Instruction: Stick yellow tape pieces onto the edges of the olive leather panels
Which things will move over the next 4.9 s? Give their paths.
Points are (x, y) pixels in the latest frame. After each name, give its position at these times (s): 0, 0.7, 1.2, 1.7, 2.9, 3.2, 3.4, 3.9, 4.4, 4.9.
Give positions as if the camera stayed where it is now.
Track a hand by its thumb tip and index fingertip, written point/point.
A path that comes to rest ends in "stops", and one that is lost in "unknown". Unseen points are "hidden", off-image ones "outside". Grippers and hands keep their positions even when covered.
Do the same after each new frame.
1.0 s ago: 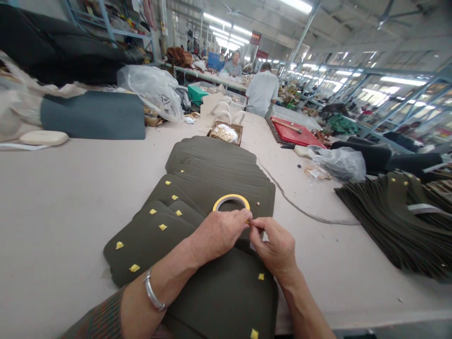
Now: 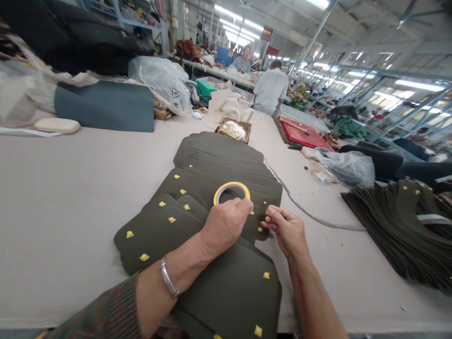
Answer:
yellow tape roll: (232, 197) (228, 200) (227, 200) (227, 200) (227, 200) (227, 201) (227, 201) (225, 194) (238, 187) (242, 177)
left hand: (249, 212)/(248, 216) (243, 216)/(244, 218) (243, 216)/(244, 218) (243, 217)/(244, 218) (243, 219)/(244, 218) (244, 220)/(244, 218) (244, 220)/(244, 218) (242, 208)/(243, 211) (253, 203)/(254, 205) (255, 190)/(257, 191)
right hand: (267, 208)/(267, 209) (265, 203)/(262, 204) (265, 203)/(262, 203) (263, 204)/(263, 200) (263, 204)/(268, 197) (269, 210)/(268, 208) (266, 207)/(264, 206) (267, 213)/(262, 216) (275, 213)/(273, 205) (273, 214)/(274, 205)

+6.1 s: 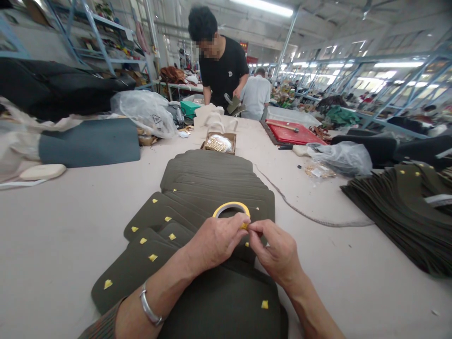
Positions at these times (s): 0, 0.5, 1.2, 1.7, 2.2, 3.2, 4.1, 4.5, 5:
yellow tape roll: (232, 215) (225, 213) (217, 210) (214, 212) (215, 213) (222, 212) (222, 213) (224, 210) (224, 214)
left hand: (243, 231)/(249, 227) (240, 227)/(240, 232) (229, 229)/(232, 229) (227, 229)/(230, 230) (230, 228)/(233, 228) (238, 226)/(242, 209) (239, 228)/(238, 231) (242, 226)/(239, 229) (238, 235)/(240, 233)
right hand: (256, 231)/(248, 232) (251, 218)/(251, 223) (248, 217)/(245, 219) (254, 217)/(254, 215) (247, 215)/(248, 219) (251, 220)/(245, 216) (244, 226)/(245, 230) (252, 220)/(253, 223) (252, 222)/(252, 223)

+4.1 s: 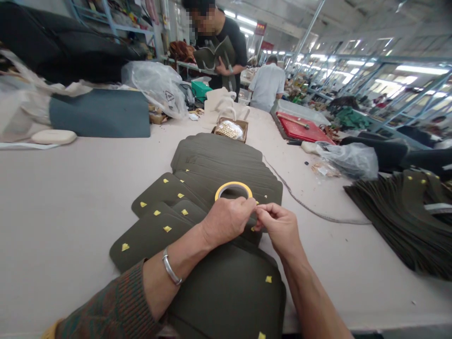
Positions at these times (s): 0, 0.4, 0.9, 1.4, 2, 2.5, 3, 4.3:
yellow tape roll: (234, 195) (238, 193) (234, 197) (230, 203) (229, 202) (229, 203) (236, 197) (239, 199)
left hand: (250, 210)/(248, 213) (254, 209)/(250, 212) (247, 217)/(248, 217) (243, 223)/(246, 222) (239, 223)/(246, 221) (238, 222)/(245, 222) (250, 214)/(257, 210) (253, 218)/(253, 219)
right hand: (255, 209)/(255, 213) (262, 205)/(263, 208) (260, 207)/(259, 209) (256, 226)/(255, 230) (254, 228)/(253, 223) (254, 231)/(251, 233) (262, 222)/(257, 221) (270, 219)/(270, 222)

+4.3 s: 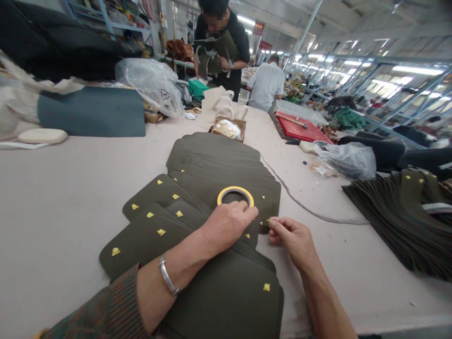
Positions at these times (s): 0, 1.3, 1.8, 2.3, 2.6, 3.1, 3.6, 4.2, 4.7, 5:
left hand: (250, 219)/(250, 220) (239, 215)/(243, 215) (247, 216)/(247, 217) (249, 216)/(252, 213) (254, 216)/(263, 209) (254, 223)/(259, 212) (256, 223)/(258, 221) (256, 221)/(255, 225) (243, 212)/(243, 214) (241, 212)/(243, 213)
right hand: (267, 220)/(267, 223) (262, 223)/(258, 224) (265, 228)/(260, 232) (261, 236)/(257, 234) (277, 225)/(269, 219) (268, 223)/(258, 216) (265, 223)/(258, 224) (263, 214)/(262, 214) (261, 211)/(261, 213) (260, 210)/(262, 206)

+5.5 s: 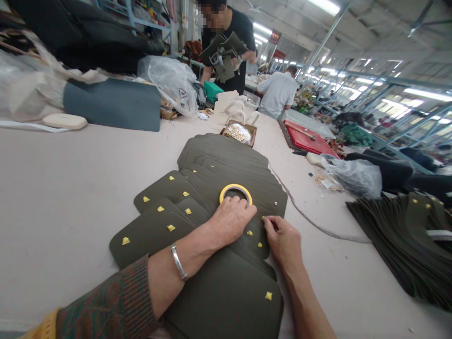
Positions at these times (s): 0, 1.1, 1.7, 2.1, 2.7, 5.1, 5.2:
yellow tape roll: (236, 198) (247, 201) (241, 198) (246, 200) (235, 204) hidden (254, 215)
left hand: (246, 214)/(248, 216) (258, 222)/(267, 214) (255, 214)/(253, 217) (259, 212)/(256, 216) (246, 223)/(248, 223) unknown
right hand: (266, 219)/(263, 221) (267, 222)/(260, 223) (262, 213)/(259, 216) (267, 211)/(265, 212) (267, 214)/(266, 215) (275, 233)/(267, 225) (276, 235)/(269, 226)

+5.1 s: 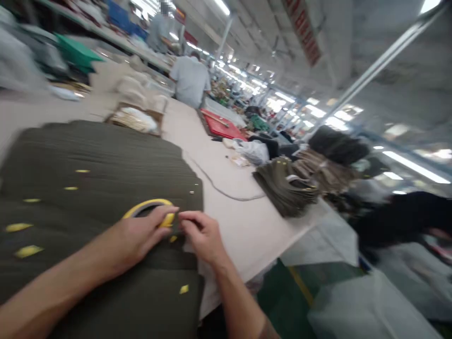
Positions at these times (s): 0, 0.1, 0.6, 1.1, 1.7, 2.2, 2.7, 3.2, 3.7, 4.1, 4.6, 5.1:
yellow tape roll: hidden (161, 215) (150, 216) (140, 214) (137, 208) (135, 209) (137, 207) (144, 211) (145, 212) (148, 214) (142, 211) (140, 210)
right hand: (186, 223)/(178, 219) (186, 225)/(177, 220) (177, 232)/(169, 237) (173, 223)/(171, 228) (176, 210)/(177, 215) (183, 208)/(186, 204) (177, 215)/(177, 219) (180, 219)/(175, 213) (177, 224)/(172, 226) (188, 213)/(191, 216) (191, 226)/(190, 231) (195, 230)/(192, 232)

